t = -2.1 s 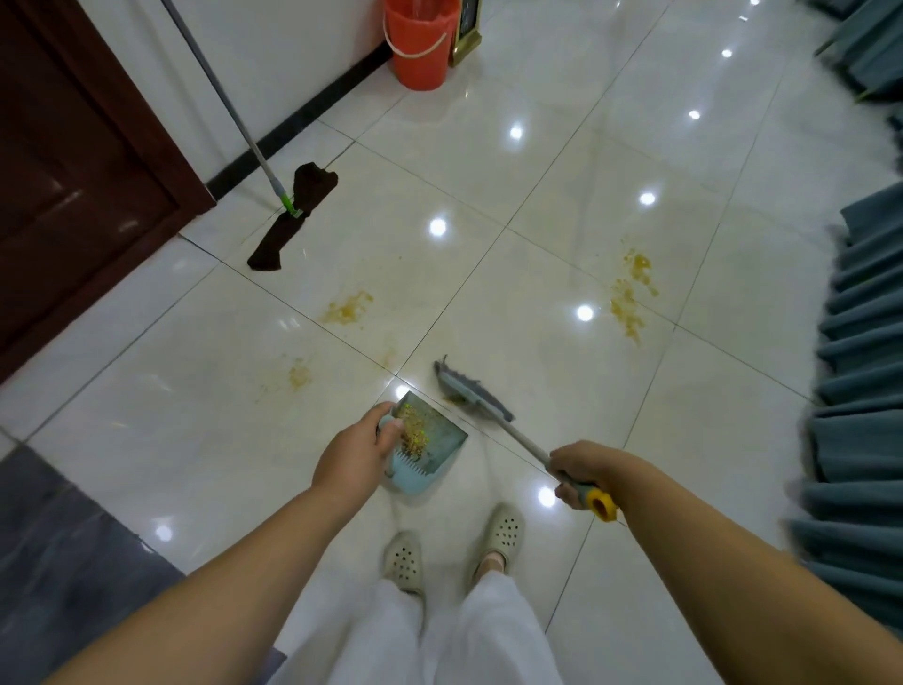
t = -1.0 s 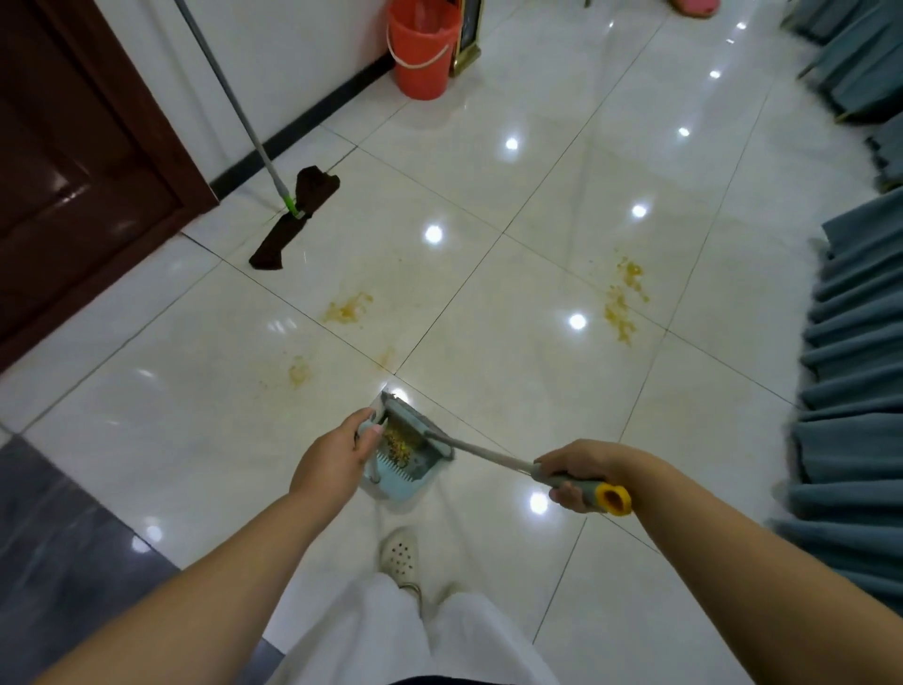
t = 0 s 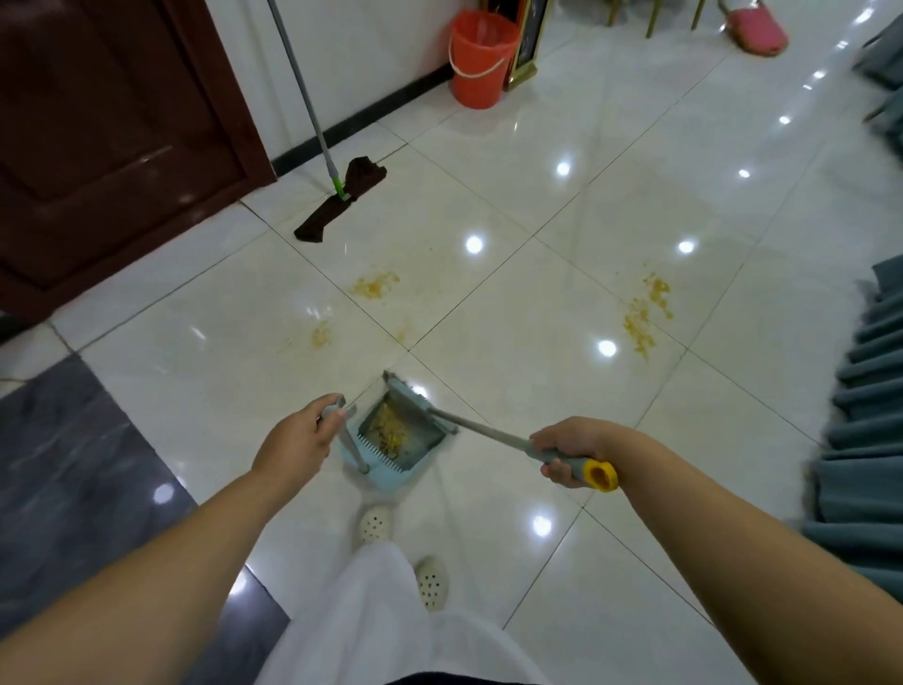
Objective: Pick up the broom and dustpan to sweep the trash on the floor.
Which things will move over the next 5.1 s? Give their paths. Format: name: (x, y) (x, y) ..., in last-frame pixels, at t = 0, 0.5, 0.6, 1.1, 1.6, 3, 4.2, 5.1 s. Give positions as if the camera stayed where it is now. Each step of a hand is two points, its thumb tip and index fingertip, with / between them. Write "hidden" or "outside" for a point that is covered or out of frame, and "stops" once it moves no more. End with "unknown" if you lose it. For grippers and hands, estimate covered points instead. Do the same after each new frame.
grey-blue broom with yellow handle tip: (488, 431) (465, 442) (441, 453) (413, 448) (330, 513) (229, 538) (585, 251) (616, 42)
light blue long-handled dustpan: (392, 439) (351, 458) (344, 458) (284, 485) (227, 518) (115, 589) (523, 253) (554, 37)
left hand: (339, 409)/(341, 401) (287, 436)/(294, 426) (285, 430)/(293, 420) (226, 459)/(239, 445) (185, 484)/(201, 473) (93, 523)/(81, 555) (487, 199)/(482, 226) (532, 10)/(531, 28)
right hand: (534, 453)/(540, 461) (488, 463)/(494, 468) (473, 473)/(480, 481) (451, 478)/(460, 484) (375, 532)/(381, 544) (265, 567)/(275, 575) (618, 283)/(620, 291) (637, 63)/(637, 69)

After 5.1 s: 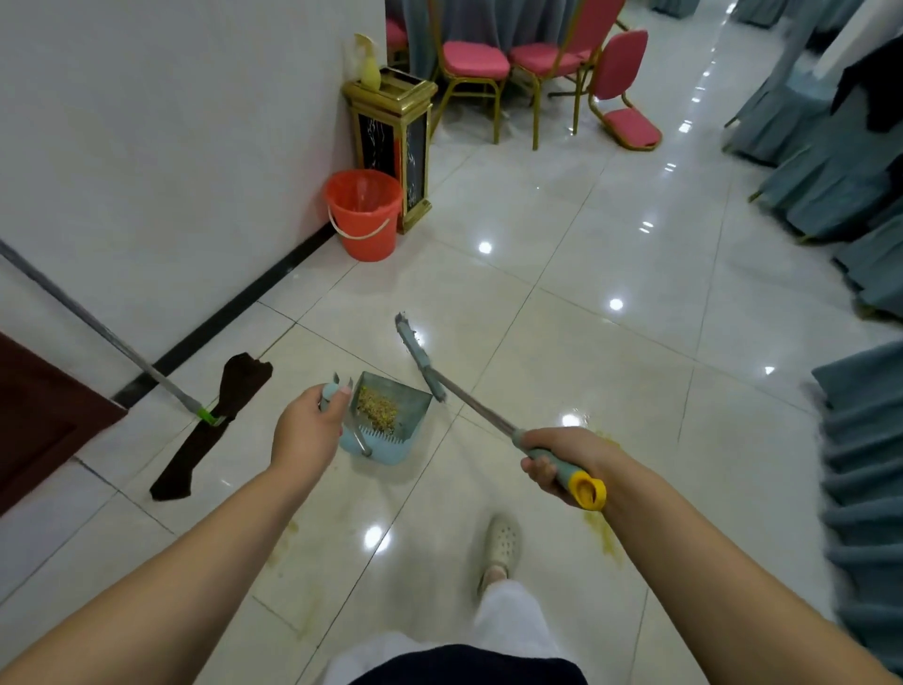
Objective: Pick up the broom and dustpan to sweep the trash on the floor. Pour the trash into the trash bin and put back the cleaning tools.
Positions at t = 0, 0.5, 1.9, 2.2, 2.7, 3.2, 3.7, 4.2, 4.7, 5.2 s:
grey-blue broom with yellow handle tip: (480, 408) (518, 248) (470, 56) (485, 48) (493, 45) (498, 41) (494, 45) (487, 34) (472, 38) (437, 76)
light blue long-handled dustpan: (384, 417) (486, 209) (423, 15) (438, 29) (449, 28) (451, 41) (459, 28) outside (458, 18) (438, 77)
left hand: (342, 386)/(344, 414) (417, 247)/(424, 266) (424, 101)/(419, 97) (445, 119)/(441, 117) (439, 114)/(431, 122) (440, 137)/(433, 136) (445, 119)/(439, 120) (426, 61)/(421, 72) (393, 65)/(394, 75) (401, 123)/(403, 127)
right hand: (517, 445)/(520, 453) (562, 262)/(561, 272) (499, 66)/(497, 75) (514, 56)/(511, 62) (523, 55)/(521, 59) (527, 54)/(524, 61) (523, 60)/(522, 67) (502, 55)/(504, 55) (486, 50)/(481, 57) (451, 72)/(449, 76)

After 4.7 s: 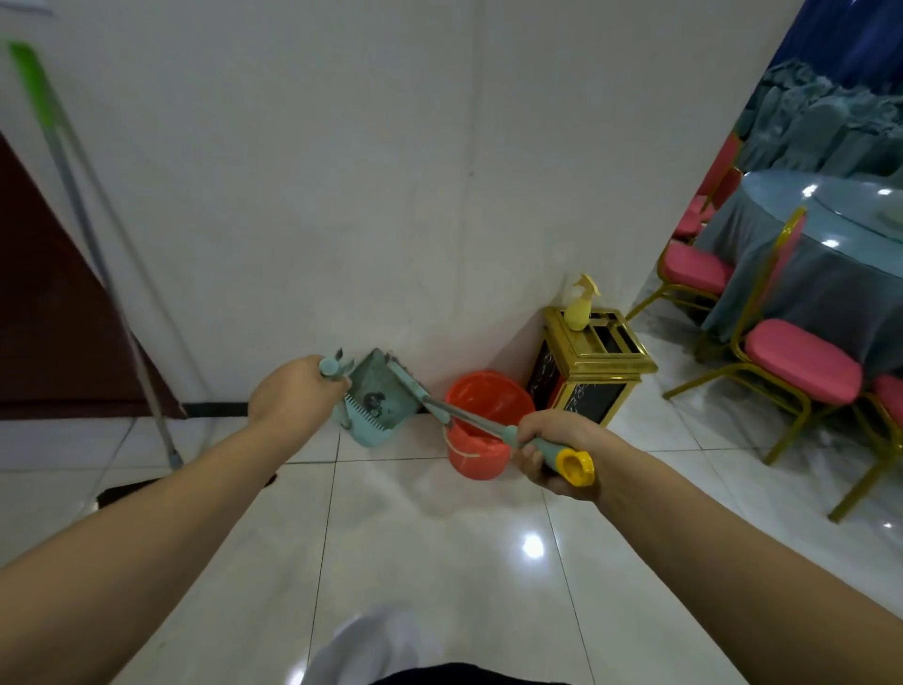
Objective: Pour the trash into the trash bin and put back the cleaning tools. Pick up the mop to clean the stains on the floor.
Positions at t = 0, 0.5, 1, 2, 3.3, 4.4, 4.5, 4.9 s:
grey-blue broom with yellow handle tip: (474, 419) (459, 444) (491, 467) (514, 494) (618, 467) (528, 501) stops
light blue long-handled dustpan: (375, 398) (393, 493) (471, 529) (473, 514) (553, 497) (506, 498) stops
left hand: (339, 373)/(329, 385) (376, 426)/(370, 434) (466, 447)/(462, 456) (523, 445)/(519, 459) (627, 421)/(649, 446) (349, 333)/(367, 335) (294, 333)/(311, 333) (148, 367)/(166, 357)
right hand: (516, 448)/(503, 449) (484, 420)/(478, 422) (500, 394)/(501, 387) (532, 377)/(529, 388) (664, 367)/(658, 364) (415, 264)/(403, 268) (365, 264)/(352, 269) (239, 265)/(227, 271)

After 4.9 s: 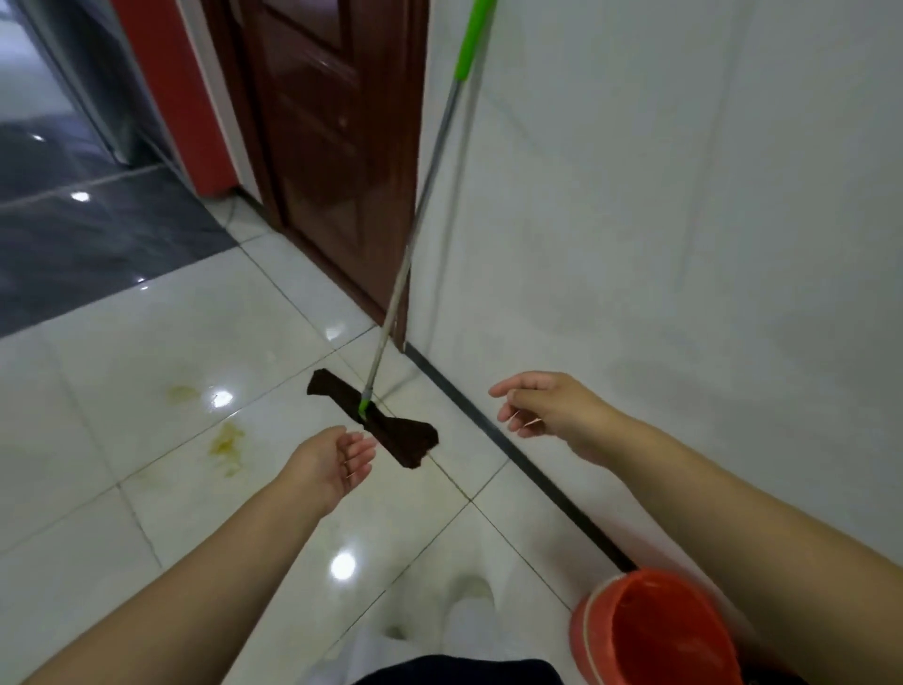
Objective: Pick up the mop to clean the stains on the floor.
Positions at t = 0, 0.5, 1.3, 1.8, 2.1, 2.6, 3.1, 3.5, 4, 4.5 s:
flat mop with green grip and brown cloth: (416, 226) (416, 226) (403, 231) (347, 210) (294, 225) (254, 358) (372, 504) (397, 570) (375, 660) outside
left hand: (346, 434)/(365, 440) (339, 311)/(357, 309) (308, 329)/(325, 320) (204, 417)/(217, 406) (108, 504)/(128, 491) (121, 591)/(159, 578) outside outside outside outside
right hand: (511, 398)/(491, 397) (465, 222)/(457, 216) (405, 130)/(409, 152) (298, 99)/(308, 120) (171, 129)/(190, 152) (69, 347)/(108, 378) (283, 663)/(297, 673) outside outside outside

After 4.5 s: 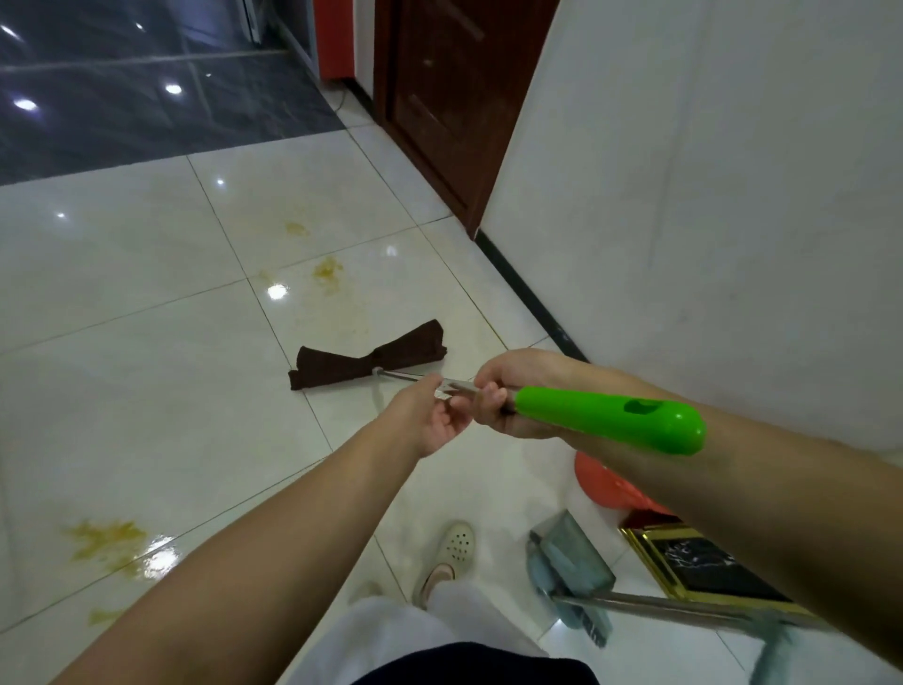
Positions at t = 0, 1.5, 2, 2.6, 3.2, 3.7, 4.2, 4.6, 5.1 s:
flat mop with green grip and brown cloth: (466, 390) (469, 334) (527, 329) (408, 250) (304, 173) (319, 158) (339, 186) (386, 249) (401, 269)
left hand: (445, 378)/(466, 391) (448, 338)/(449, 331) (493, 336)/(496, 335) (396, 268)/(402, 268) (311, 190)/(317, 196) (323, 184)/(326, 190) (338, 216)/(341, 219) (376, 272)/(383, 271) (386, 286)/(394, 286)
right hand: (482, 396)/(465, 393) (477, 347)/(486, 342) (549, 338)/(549, 326) (410, 249)/(416, 229) (294, 164)/(299, 146) (317, 152)/(317, 129) (339, 179)/(342, 154) (388, 244)/(397, 221) (413, 271)/(420, 251)

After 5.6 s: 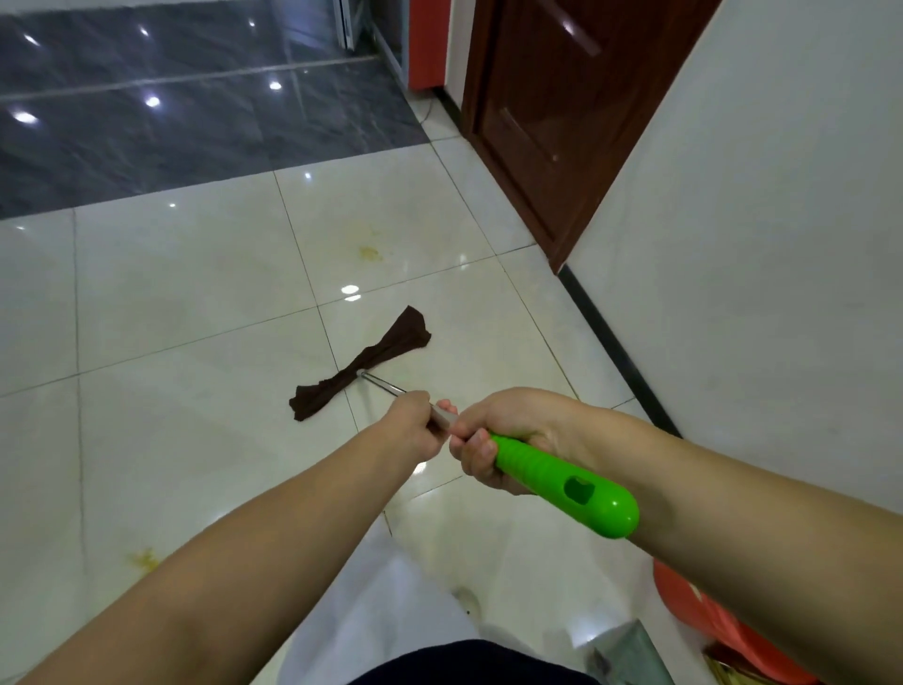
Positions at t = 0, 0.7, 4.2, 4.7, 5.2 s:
flat mop with green grip and brown cloth: (442, 417) (322, 239) (227, 13) (241, 52) (336, 184)
left hand: (429, 399)/(437, 400) (330, 247)/(335, 249) unknown
right hand: (455, 443)/(463, 426) (306, 229)/(309, 200) (236, 33)/(229, 6) (240, 65)/(244, 52) (323, 154)/(323, 130)

